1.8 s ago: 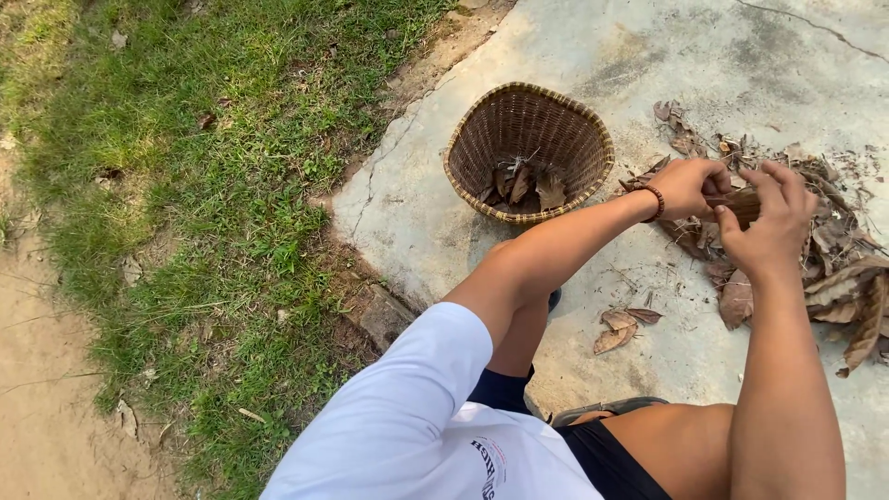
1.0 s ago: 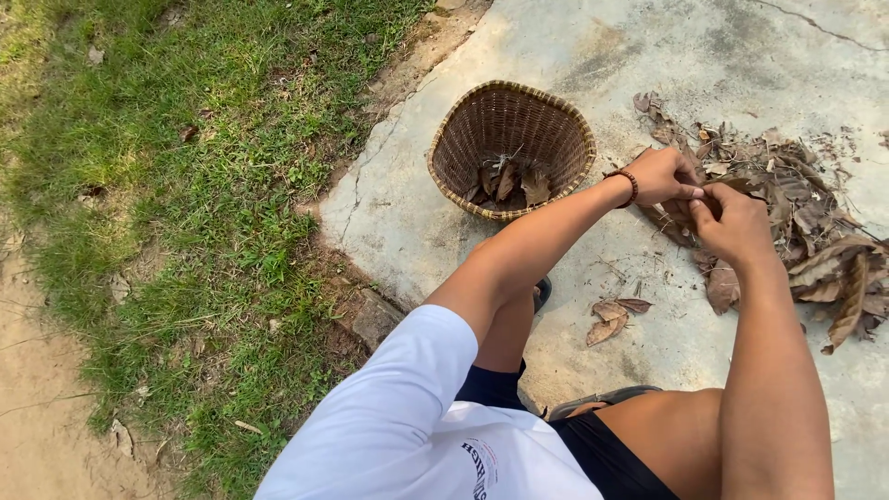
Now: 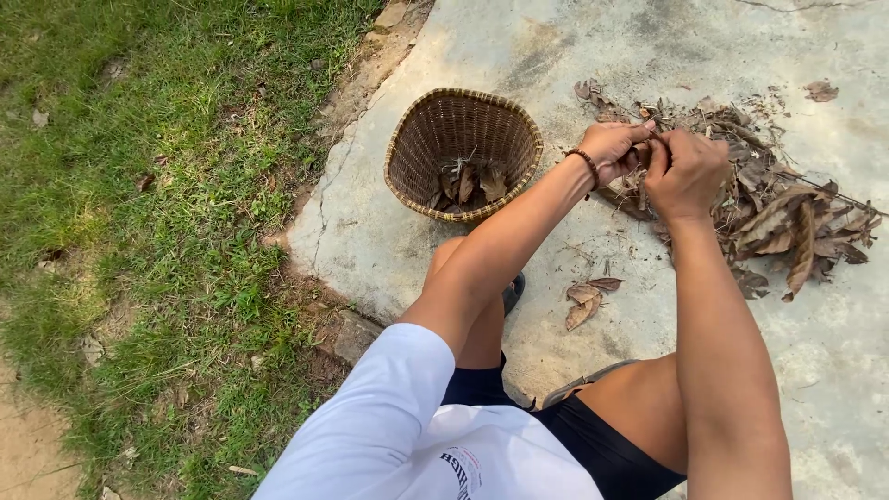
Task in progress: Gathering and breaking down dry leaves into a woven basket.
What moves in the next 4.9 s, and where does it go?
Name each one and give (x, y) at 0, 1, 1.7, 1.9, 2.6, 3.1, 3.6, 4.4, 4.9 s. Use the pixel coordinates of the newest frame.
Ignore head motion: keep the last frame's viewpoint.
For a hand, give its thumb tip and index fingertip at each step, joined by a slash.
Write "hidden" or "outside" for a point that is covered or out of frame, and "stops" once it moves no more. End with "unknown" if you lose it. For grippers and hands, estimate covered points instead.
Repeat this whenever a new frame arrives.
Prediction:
brown dry leaf: (647, 150) (718, 151) (573, 170) (495, 184) hidden hidden hidden hidden hidden
long narrow dry leaf: (622, 203) (622, 203) (622, 203) (622, 203) (634, 217) (630, 215) (644, 152) (683, 206) (684, 203)
left hand: (653, 122)/(648, 131) (574, 96)/(578, 105) (438, 141)/(454, 156) (433, 147)/(439, 170) (563, 157)/(537, 150) (579, 168)/(560, 159) (578, 173)/(623, 137) (642, 195)/(660, 176) (644, 204)/(644, 199)
right hand: (658, 140)/(662, 146) (713, 147)/(718, 154) (576, 160)/(589, 158) (507, 172)/(521, 168) (579, 245)/(583, 241) (563, 258)/(571, 243) (639, 207)/(633, 186) (664, 215)/(667, 207) (658, 214)/(662, 210)

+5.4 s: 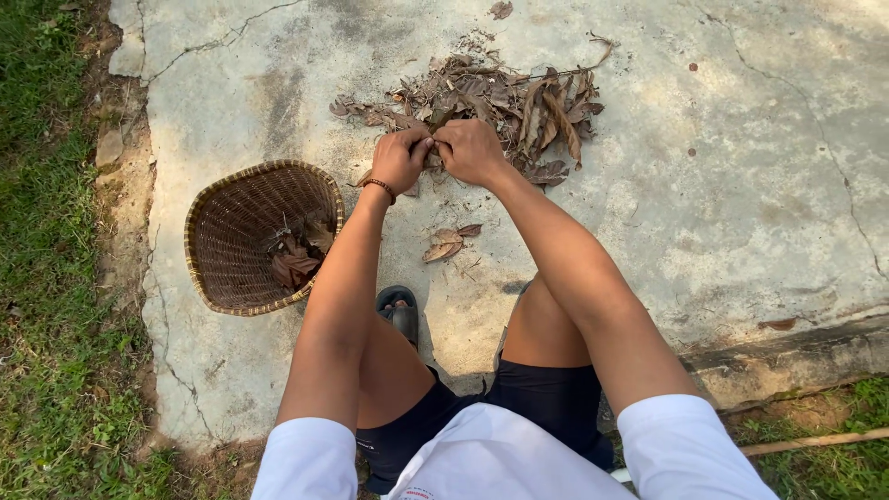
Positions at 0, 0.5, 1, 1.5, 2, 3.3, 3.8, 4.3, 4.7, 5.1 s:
long narrow dry leaf: (429, 139) (439, 136) (441, 158) (431, 159) (447, 134) (410, 145) (388, 144) (377, 139) (347, 170) (349, 155)
left hand: (430, 141)/(430, 143) (424, 120)/(428, 128) (363, 108)/(378, 122) (342, 119)/(351, 127) (369, 126)/(377, 132) (426, 138)/(429, 144) (421, 141)/(423, 141) (414, 131)/(417, 124) (363, 152)/(363, 152) (248, 207)/(261, 213)
right hand: (441, 142)/(441, 145) (432, 121)/(436, 128) (466, 95)/(465, 104) (398, 126)/(425, 106) (416, 133)/(415, 120) (443, 137)/(442, 146) (438, 137)/(433, 134) (428, 127)/(429, 127) (409, 140)/(410, 146) (410, 150)/(412, 140)

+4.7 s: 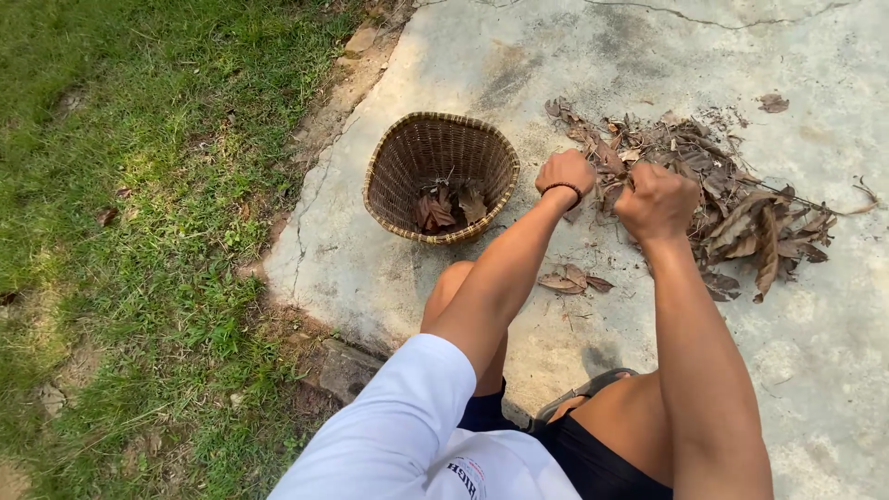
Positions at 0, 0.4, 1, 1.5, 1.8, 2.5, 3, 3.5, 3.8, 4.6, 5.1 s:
long narrow dry leaf: (628, 181) (634, 169) (510, 200) (614, 168) (667, 197) (664, 191) (642, 180) (653, 171) (652, 171) (625, 172) (674, 184)
left hand: (585, 162)/(582, 161) (453, 146)/(458, 156) (439, 154)/(441, 165) (590, 141)/(586, 155) (659, 180)/(659, 186) (654, 203)/(658, 203) (634, 186)/(635, 170) (642, 175)/(641, 166) (641, 169)/(637, 170) (629, 152)/(628, 161) (525, 127)/(530, 138)
right hand: (644, 179)/(641, 185) (632, 187)/(640, 179) (510, 172)/(511, 171) (625, 129)/(613, 130) (692, 149)/(676, 149) (709, 152)/(702, 154) (645, 186)/(648, 177) (645, 188)/(643, 181) (644, 182)/(641, 182) (643, 166)/(641, 174) (684, 178)/(684, 181)

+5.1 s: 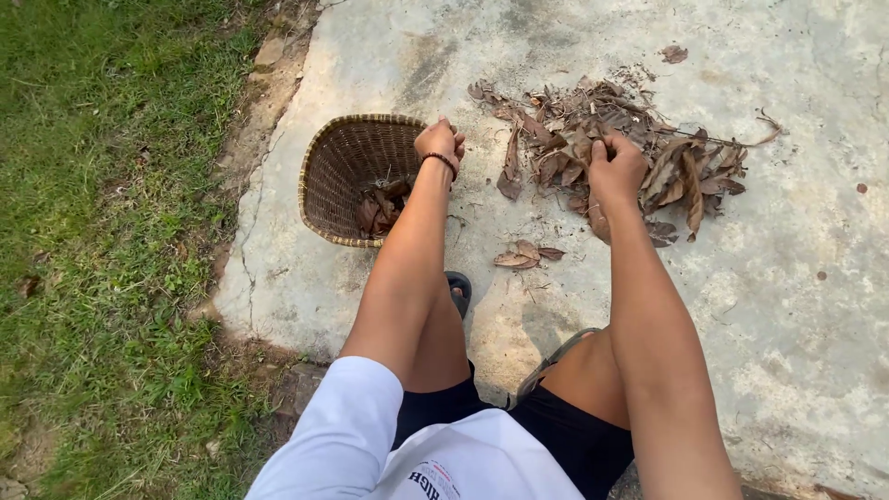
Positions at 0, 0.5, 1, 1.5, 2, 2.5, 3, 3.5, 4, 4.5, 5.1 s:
long narrow dry leaf: (589, 150) (561, 146) (548, 153) (543, 145) (545, 145) (386, 127) hidden hidden hidden hidden hidden
broad reddish-brown dry leaf: (597, 219) (597, 219) (597, 219) (597, 219) (597, 219) (597, 219) (597, 219) (595, 204) (579, 182) (503, 127) (501, 137)
left hand: (443, 116)/(450, 125) (360, 151)/(365, 167) (545, 132)/(537, 139) (544, 125)/(542, 129) (546, 124)/(542, 129) (404, 128)/(407, 140) (402, 157)/(372, 164) (409, 160)/(384, 157) (435, 151)/(421, 143) (504, 142)/(503, 123) (495, 143)/(490, 131)
right hand: (596, 143)/(598, 145) (564, 151)/(567, 152) (550, 147)/(554, 140) (546, 140)/(549, 139) (553, 137)/(556, 138) (555, 174)/(565, 162) (621, 156)/(626, 159) (576, 234)/(582, 217) (574, 190)/(580, 186) (522, 157)/(518, 154) (538, 147)/(532, 130)

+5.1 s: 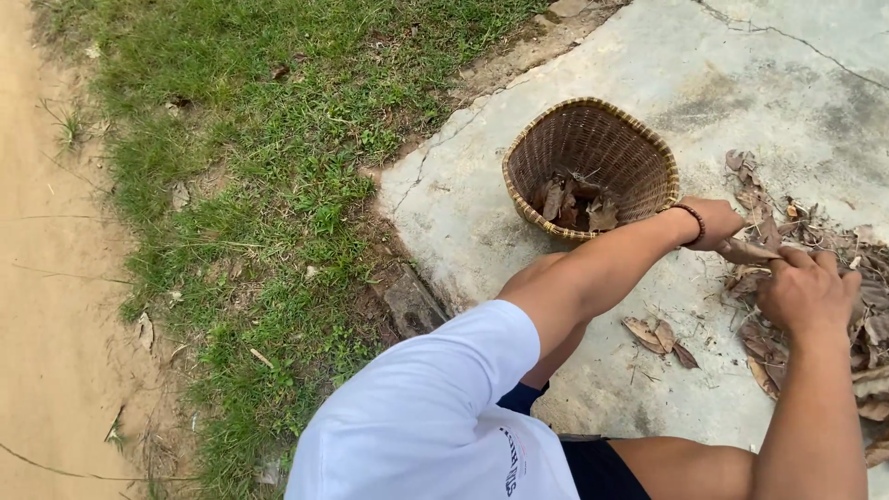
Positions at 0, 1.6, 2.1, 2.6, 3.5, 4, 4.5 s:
broad reddish-brown dry leaf: (747, 251) hidden hidden hidden (829, 268) (802, 266) (802, 257)

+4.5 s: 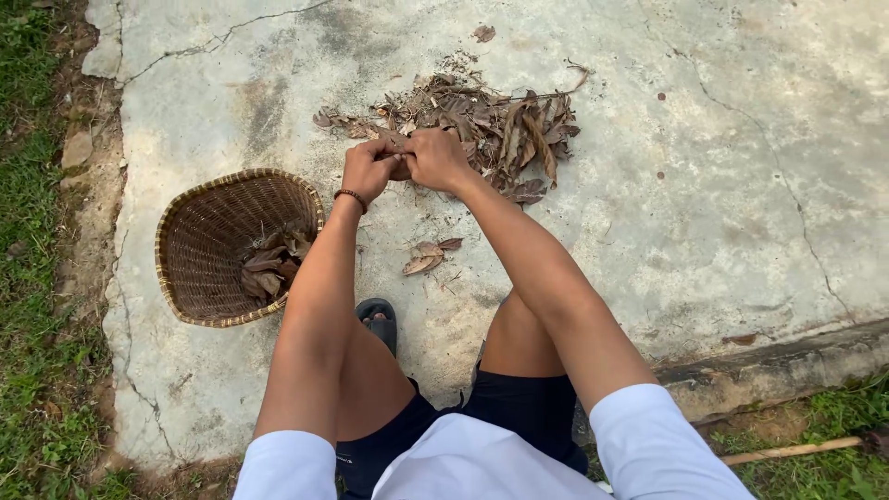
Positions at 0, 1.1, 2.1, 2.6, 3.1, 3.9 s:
broad reddish-brown dry leaf: (396, 150) (396, 141) (414, 136) (362, 157) (316, 176) hidden
large curled dry leaf: (510, 136) (510, 136) (510, 136) (510, 136) (510, 136) (531, 154)
left hand: (397, 158)/(398, 153) (396, 147)/(397, 146) (321, 124)/(319, 130) (253, 220)/(237, 222) (257, 202)/(233, 214) (303, 209)/(280, 218)
right hand: (412, 158)/(411, 157) (406, 143)/(408, 146) (426, 136)/(418, 138) unknown

